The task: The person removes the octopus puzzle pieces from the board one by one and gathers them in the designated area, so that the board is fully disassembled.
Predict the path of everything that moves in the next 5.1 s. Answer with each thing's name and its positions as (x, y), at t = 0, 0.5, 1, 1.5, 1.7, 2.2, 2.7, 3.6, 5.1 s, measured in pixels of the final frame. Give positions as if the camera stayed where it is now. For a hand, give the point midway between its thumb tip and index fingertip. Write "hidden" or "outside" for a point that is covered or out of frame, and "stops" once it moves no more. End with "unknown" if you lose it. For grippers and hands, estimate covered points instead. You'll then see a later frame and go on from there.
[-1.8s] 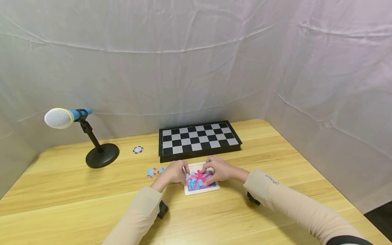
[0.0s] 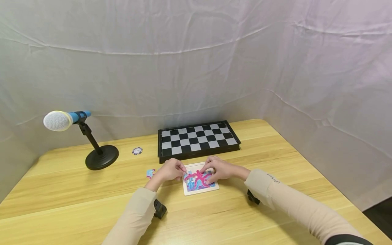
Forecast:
blue puzzle piece with pink tentacle: (189, 176) (184, 177) (174, 178) (162, 180) (157, 182) (152, 185) stops
left hand: (186, 174) (181, 173) (173, 173) (160, 175) (155, 176) (150, 181) (150, 182) (150, 175) (185, 169)

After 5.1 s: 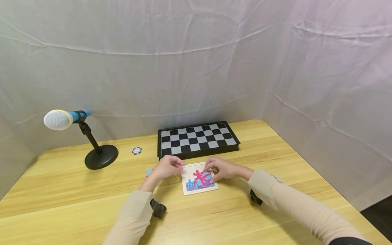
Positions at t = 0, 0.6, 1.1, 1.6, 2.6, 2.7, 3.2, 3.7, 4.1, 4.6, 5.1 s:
left hand: (185, 169) (191, 171) (192, 173) (194, 174) (195, 174) (195, 173) (195, 172) (197, 169) stops

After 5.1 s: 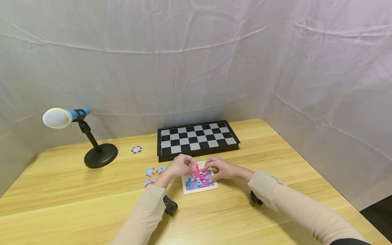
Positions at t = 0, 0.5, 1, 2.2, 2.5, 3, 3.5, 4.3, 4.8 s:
pink octopus body puzzle piece: (198, 173) (194, 174) (186, 174) (164, 178) stops
left hand: (197, 168) (193, 168) (184, 169) (163, 174) (161, 176) (160, 175) (166, 171) (179, 169) (189, 170)

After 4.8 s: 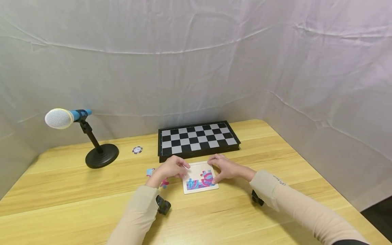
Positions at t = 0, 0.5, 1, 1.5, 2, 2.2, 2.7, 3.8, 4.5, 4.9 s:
blue puzzle piece with curved pink stripe: (208, 174) (208, 174) (208, 174) (208, 174) (208, 174) (208, 174) (208, 173) (207, 173) (199, 173) (193, 173)
left hand: (190, 171) (198, 170) (201, 172) (203, 174) (203, 174) (203, 173) (204, 171) (205, 170) (197, 170) (191, 170)

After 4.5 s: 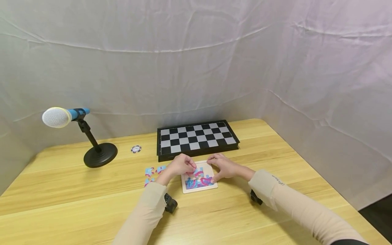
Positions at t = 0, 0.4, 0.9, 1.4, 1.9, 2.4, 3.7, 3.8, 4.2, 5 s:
blue puzzle piece with curved pink stripe: (198, 172) (192, 172) (182, 173) (176, 175) (175, 177) (176, 178) hidden hidden hidden hidden
left hand: (196, 169) (190, 170) (179, 170) (174, 172) (174, 174) (174, 174) (187, 179) (187, 180) (188, 182) (188, 183)

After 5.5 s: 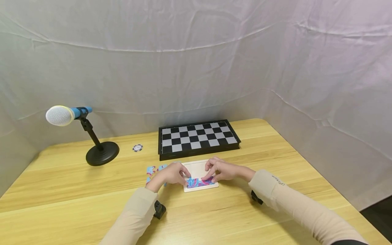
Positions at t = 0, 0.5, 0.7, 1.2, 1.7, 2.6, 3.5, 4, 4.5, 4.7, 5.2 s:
blue and purple corner puzzle piece: (191, 183) (191, 183) (191, 183) (191, 183) (191, 182) (187, 182) (171, 185) (163, 187) (156, 189) (153, 191) (150, 193)
left hand: (190, 181) (190, 180) (190, 180) (190, 178) (190, 177) (187, 176) (171, 180) (163, 181) (156, 183) (153, 184) (152, 188)

